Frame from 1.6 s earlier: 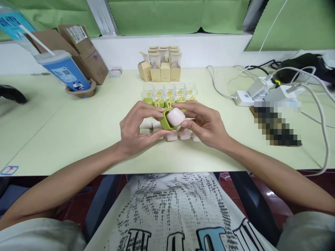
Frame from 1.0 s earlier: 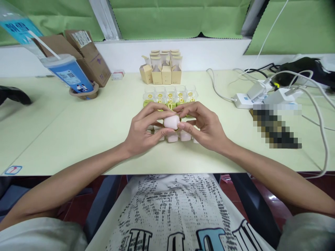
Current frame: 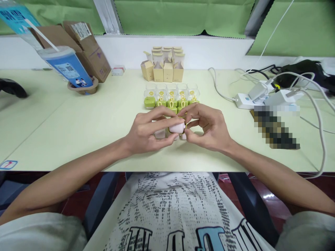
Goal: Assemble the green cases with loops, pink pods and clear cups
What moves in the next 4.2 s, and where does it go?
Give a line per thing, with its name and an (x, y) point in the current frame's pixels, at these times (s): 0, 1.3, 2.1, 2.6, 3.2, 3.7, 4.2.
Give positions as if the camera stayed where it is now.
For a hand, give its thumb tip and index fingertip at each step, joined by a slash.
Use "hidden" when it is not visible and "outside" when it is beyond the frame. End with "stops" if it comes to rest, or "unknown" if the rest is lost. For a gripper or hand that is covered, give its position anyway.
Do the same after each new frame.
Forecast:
green case with loop: (178, 123) (174, 120) (148, 109) stops
left hand: (178, 132)/(187, 123) (177, 133)/(183, 110) (154, 117)/(151, 107) (152, 112)/(150, 106) (152, 109)/(147, 108) (149, 103)/(148, 107) (152, 101)/(148, 100)
right hand: (183, 133)/(185, 126) (177, 131)/(177, 106) (194, 117)/(186, 116) (194, 117)/(186, 120) stops

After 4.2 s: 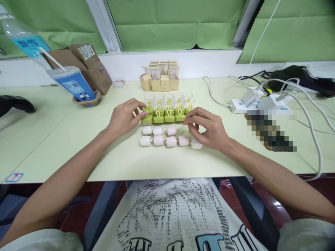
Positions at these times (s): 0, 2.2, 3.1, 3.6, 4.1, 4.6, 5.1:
green case with loop: (159, 112) (159, 112) (159, 112) (158, 112) (159, 81) (159, 59) (160, 54)
pink pod: (171, 131) (171, 131) (171, 131) (171, 131) (171, 131) (172, 113) (170, 39)
right hand: (191, 124)/(183, 127) (253, 224)/(253, 207) (176, 93)/(174, 95) (172, 119)/(173, 121) (177, 121)/(176, 125) (173, 107)/(168, 109) (167, 41)/(169, 24)

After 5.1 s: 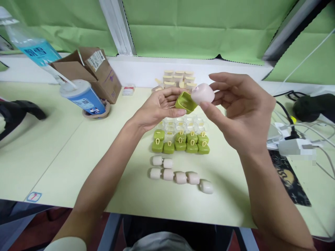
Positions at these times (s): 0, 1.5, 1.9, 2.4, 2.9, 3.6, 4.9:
green case with loop: (186, 103) (185, 109) (189, 102) (191, 103) (192, 107) (198, 99) (198, 98)
pink pod: (203, 94) (192, 108) (188, 102) (190, 102) (191, 106) (189, 97) (190, 98)
left hand: (189, 115)/(188, 96) (189, 123)/(186, 104) (194, 107)/(192, 94) (198, 106)/(199, 95) (201, 117)/(198, 101) (199, 105)/(193, 89) (192, 103)/(188, 89)
right hand: (201, 103)/(206, 82) (188, 114)/(190, 104) (184, 112)/(197, 98) (195, 114)/(201, 103) (200, 115)/(201, 111) (189, 114)/(194, 91) (195, 111)/(195, 85)

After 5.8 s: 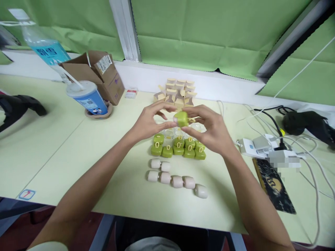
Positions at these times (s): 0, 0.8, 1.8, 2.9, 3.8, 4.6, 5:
green case with loop: (182, 119) (169, 139) stops
green case with loop: (167, 151) (167, 151) (167, 151) (167, 151) (167, 151) (168, 153) (199, 134)
left hand: (178, 125)/(176, 111) (158, 132)/(158, 122) (158, 132)/(159, 123) (156, 129)/(159, 122) (155, 129)/(155, 118) (151, 125)/(152, 120) (165, 153)/(169, 153)
right hand: (181, 128)/(179, 112) (173, 143)/(167, 138) (171, 142)/(171, 145) (178, 126)/(177, 130) (179, 126)/(167, 117) (171, 147)/(170, 151) (202, 129)/(203, 127)

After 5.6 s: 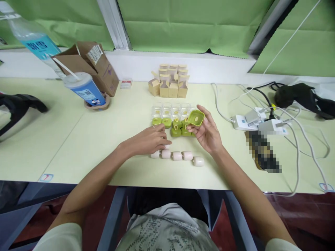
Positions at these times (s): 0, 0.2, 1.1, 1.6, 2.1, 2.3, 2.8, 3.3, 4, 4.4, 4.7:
green case with loop: (196, 119) (190, 123) (183, 131) (181, 131) (181, 133) (178, 134) (179, 138) (179, 136) (181, 135) (181, 135) (184, 132)
pale pink pod: (165, 146) (170, 137) (176, 133) (175, 133) (175, 135) (176, 137) (175, 141) (175, 138) (175, 135) (175, 135) (178, 131)
left hand: (167, 146)/(169, 146) (170, 139)/(175, 137) (176, 136)/(176, 128) (179, 141)/(171, 131) (178, 145)/(179, 128) (179, 145)/(180, 132) (177, 142)/(179, 137) (179, 147)/(180, 133) (177, 143)/(177, 127) (178, 141)/(177, 129) (173, 133)/(172, 122)
right hand: (201, 118)/(195, 109) (197, 121)/(188, 115) (181, 132)/(178, 126) (175, 143)/(174, 123) (178, 142)/(179, 128) (179, 144)/(182, 138) (179, 146)/(182, 142) (179, 148)/(181, 135) (178, 142)/(179, 127) (177, 142)/(178, 127) (179, 138)/(180, 124)

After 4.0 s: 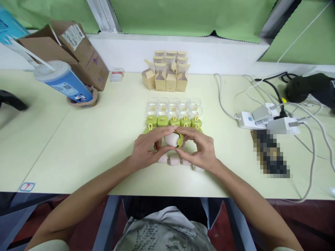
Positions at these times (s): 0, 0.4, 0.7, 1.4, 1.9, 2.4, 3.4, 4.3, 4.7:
green case with loop: (178, 139) (179, 140) (182, 136) (162, 132) stops
green case with loop: hidden hidden hidden hidden hidden hidden (174, 134) (211, 125) (218, 130)
green case with loop: (175, 122) (175, 122) (175, 122) (175, 122) (175, 122) (175, 122) (175, 124) (203, 114) (214, 122)
left hand: (175, 148)/(174, 132) (175, 147)/(174, 134) (169, 138)/(167, 125) (151, 139)/(152, 125) (152, 138)/(154, 133) (152, 137)/(153, 132) (144, 127)/(148, 125) (143, 126)/(147, 125) (148, 140)/(153, 139)
right hand: (175, 147)/(176, 130) (174, 148)/(175, 131) (177, 143)/(178, 127) (162, 137)/(159, 131) (162, 135)/(162, 135) (162, 132)/(159, 132) (175, 128)/(172, 127) (205, 115)/(209, 116) (217, 126)/(220, 125)

